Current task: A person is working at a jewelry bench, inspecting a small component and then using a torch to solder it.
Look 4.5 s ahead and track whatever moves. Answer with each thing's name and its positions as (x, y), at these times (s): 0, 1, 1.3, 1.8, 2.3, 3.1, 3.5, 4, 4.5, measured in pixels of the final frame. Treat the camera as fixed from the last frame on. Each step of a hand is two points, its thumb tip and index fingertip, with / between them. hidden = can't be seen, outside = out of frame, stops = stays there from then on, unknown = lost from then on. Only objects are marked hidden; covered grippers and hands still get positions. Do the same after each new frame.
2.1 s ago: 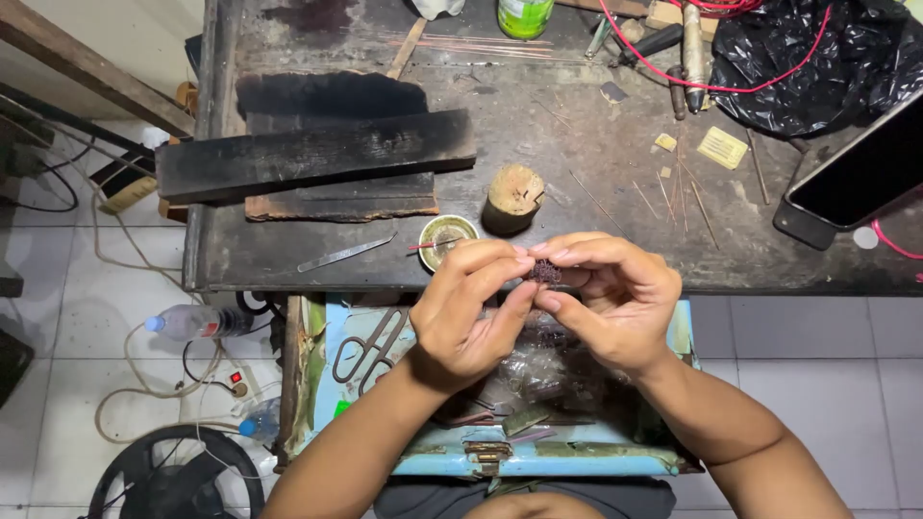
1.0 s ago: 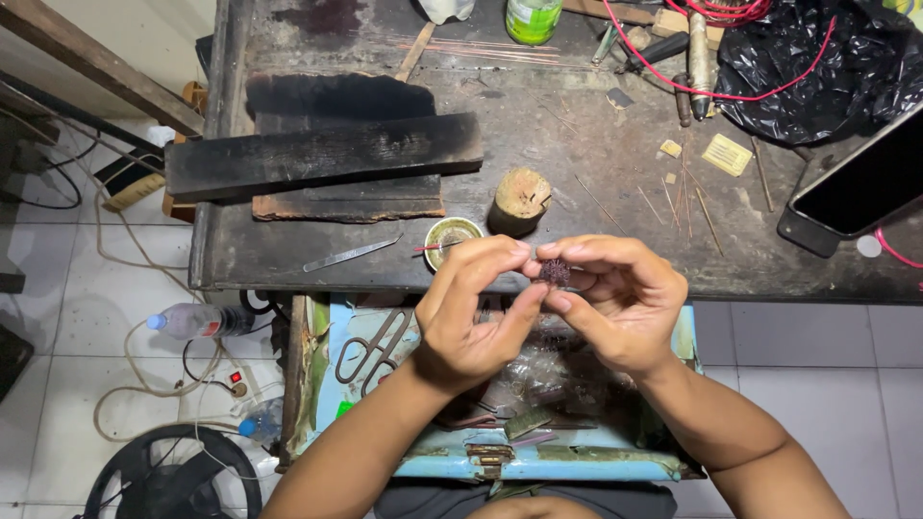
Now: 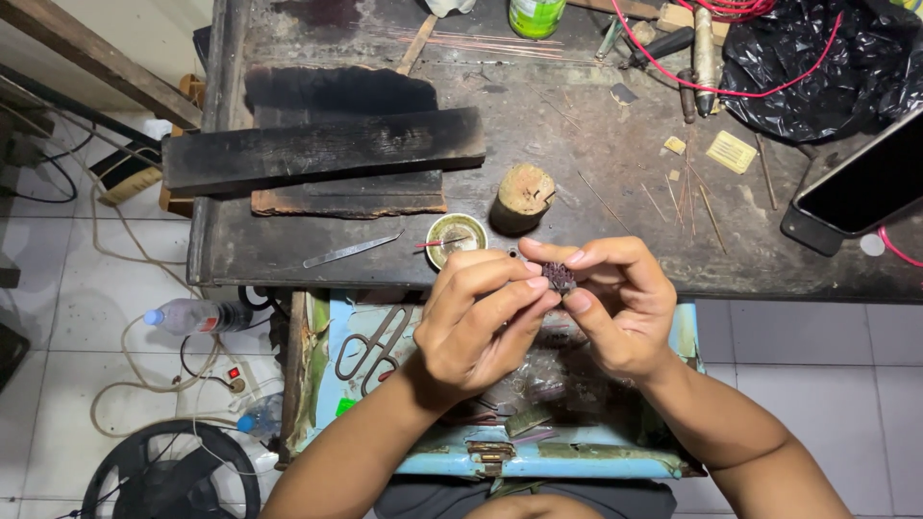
left hand: (553, 291)/(543, 283) (547, 281)/(531, 263) (551, 281)/(538, 261) (545, 285)/(533, 259) (547, 281)/(543, 262) stops
right hand: (570, 296)/(574, 270) (567, 279)/(565, 254) (559, 300)/(570, 256) (566, 297)/(575, 256) (571, 290)/(591, 244) (577, 281)/(590, 265) stops

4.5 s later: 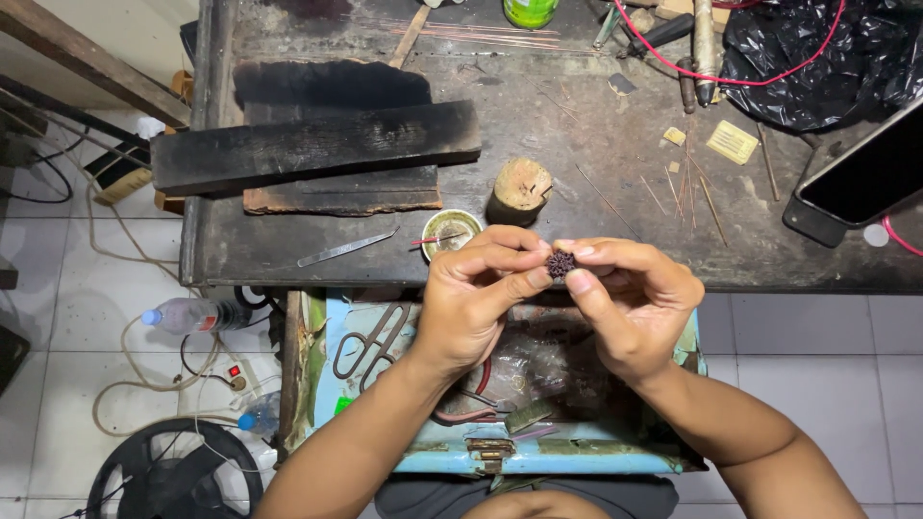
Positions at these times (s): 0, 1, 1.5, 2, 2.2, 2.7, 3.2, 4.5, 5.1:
small dark copper wire ornament: (560, 264) (560, 256) (562, 252) (550, 254) (546, 252) (535, 253) stops
left hand: (550, 277)/(540, 256) (545, 265)/(546, 232) (541, 269)/(539, 248) (527, 258)/(529, 241) (523, 256)/(525, 235) (526, 266)/(531, 233) (518, 257)/(538, 235) (520, 258)/(549, 239) (520, 260)/(548, 237)
right hand: (571, 272)/(582, 259) (566, 270)/(583, 241) (561, 276)/(585, 245) (549, 270)/(574, 255) (558, 275)/(594, 246) (533, 279)/(579, 258) (791, 110)/(845, 101) (826, 111)/(849, 105) (833, 114)/(854, 106)

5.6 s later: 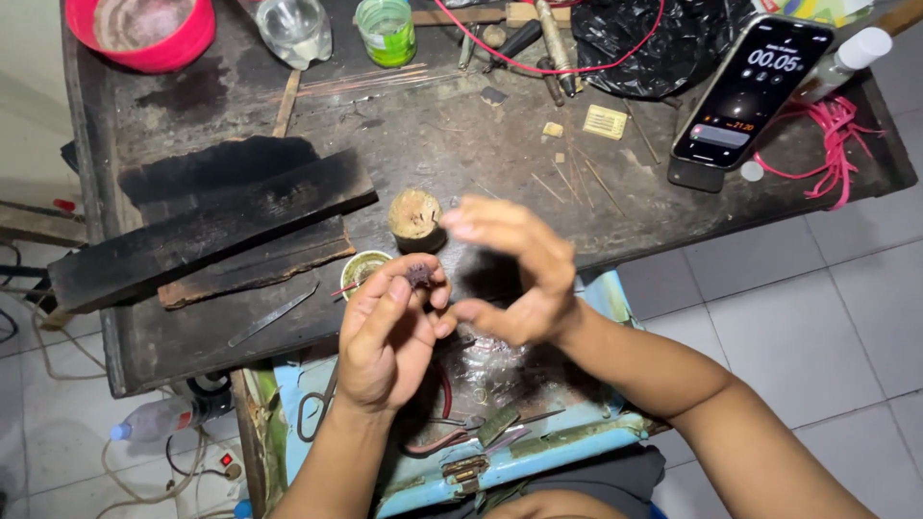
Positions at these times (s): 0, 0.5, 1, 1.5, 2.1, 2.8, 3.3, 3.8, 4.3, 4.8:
small dark copper wire ornament: (420, 275) (428, 283) (433, 289) (436, 289) (438, 282) (438, 281) (434, 281) (435, 281) (429, 276) (433, 274)
left hand: (403, 288)/(432, 259) (413, 289)/(443, 265) (418, 289)/(446, 266) (419, 291)/(443, 269) (427, 291)/(445, 266) (429, 292)/(442, 268) (433, 300)/(436, 268) (415, 297)/(430, 268) (434, 298)/(411, 267) (420, 284)/(421, 254)
right hand: (447, 307)/(457, 230) (420, 316)/(427, 275) (426, 312)/(436, 282) (425, 314)/(438, 277) (427, 306)/(440, 270) (427, 305)/(438, 268) (428, 305)/(437, 268) (431, 303)/(437, 268) (418, 303)/(439, 270) (440, 285)/(454, 262)

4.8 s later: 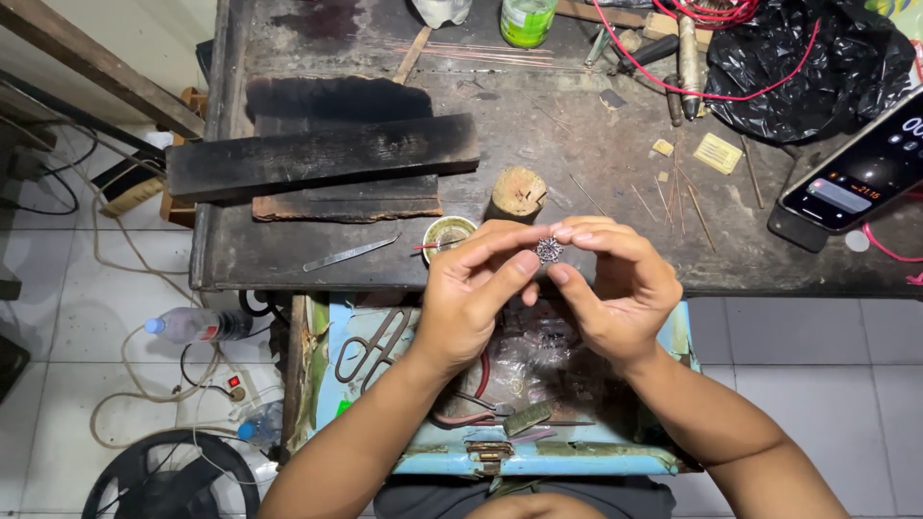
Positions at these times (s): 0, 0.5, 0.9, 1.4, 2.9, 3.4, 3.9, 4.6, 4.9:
left hand: (533, 257)/(538, 229) (533, 260)/(534, 239) (534, 262)/(536, 242) (534, 258)/(535, 240) (533, 259)/(537, 239) (524, 253)/(531, 234) (518, 249)/(527, 232) (520, 248)/(528, 230) (509, 241)/(515, 222)
right hand: (553, 263)/(574, 244) (559, 256)/(572, 243) (558, 260)/(572, 242) (554, 261)/(567, 245) (559, 257)/(571, 241) (546, 266)/(561, 237) (533, 273)/(554, 237) (534, 271)/(552, 238) (540, 265)/(558, 236)

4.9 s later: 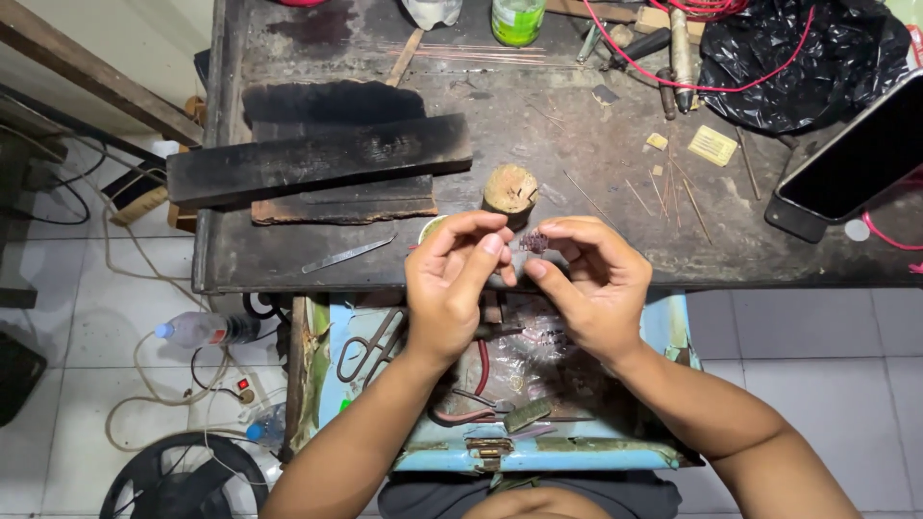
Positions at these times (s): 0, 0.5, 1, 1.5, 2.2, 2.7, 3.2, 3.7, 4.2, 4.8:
small dark copper wire ornament: (532, 242) (548, 232) (554, 243) (556, 250) (555, 267) (561, 271) (566, 277) (560, 283) (550, 284) (543, 283)
small round metal tin: (434, 232) (434, 232) (448, 243) (453, 248) (468, 257) (470, 258) (470, 256) stops
thin red-handled brush: (422, 241) (422, 241) (422, 241) (441, 241) (452, 252) (454, 254) (454, 252) stops
left hand: (498, 240)/(504, 221) (419, 215)/(409, 192) (473, 278)/(429, 217) (470, 279)/(433, 227) (484, 291)/(451, 234) (484, 291)/(453, 236) (486, 275)/(456, 233) (547, 311)/(539, 286) (539, 291)/(531, 281) (533, 290)/(525, 281)
right hand: (530, 263)/(547, 233) (543, 250)/(561, 220) (551, 262)/(568, 228) (555, 271)/(571, 236) (570, 284)/(565, 252) (576, 285)/(567, 257) (580, 289)/(569, 262) (569, 299)/(583, 280) (555, 301)/(567, 277) (540, 296)/(555, 276)

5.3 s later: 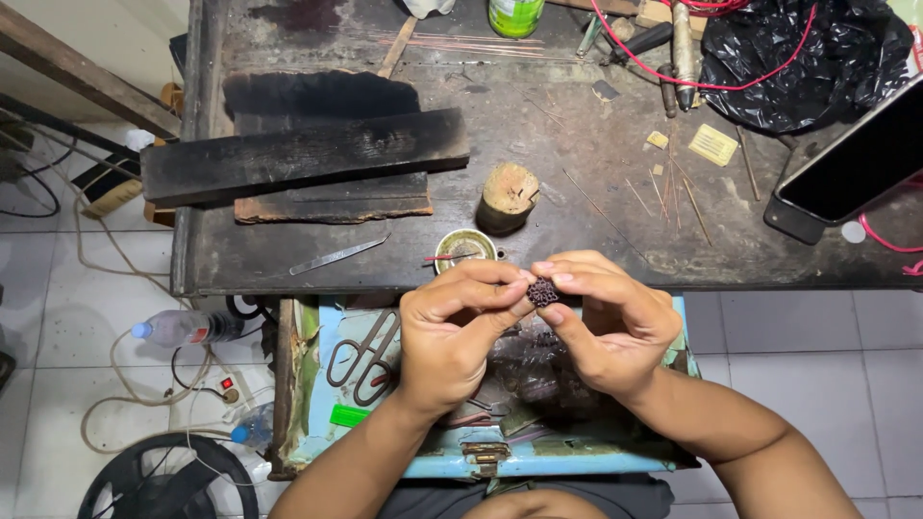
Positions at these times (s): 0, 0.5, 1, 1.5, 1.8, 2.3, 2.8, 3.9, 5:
small dark copper wire ornament: (542, 293) (542, 278) (538, 277) (532, 273) (538, 279) (537, 289) (534, 282) (531, 162) (526, 202)
left hand: (533, 301)/(524, 294) (528, 291)/(522, 277) (528, 295)/(520, 285) (511, 282)/(510, 272) (517, 294)/(526, 266) (514, 288)/(541, 269) (511, 282)/(541, 263) (427, 263)/(402, 215) (429, 259)/(437, 255)
right hand: (540, 303)/(554, 284) (547, 292)/(565, 253) (553, 287)/(552, 265) (543, 295)/(552, 266) (532, 304)/(558, 266) (520, 312)/(554, 283) (516, 304)/(552, 273) (521, 179)/(548, 143) (538, 211)/(545, 181)

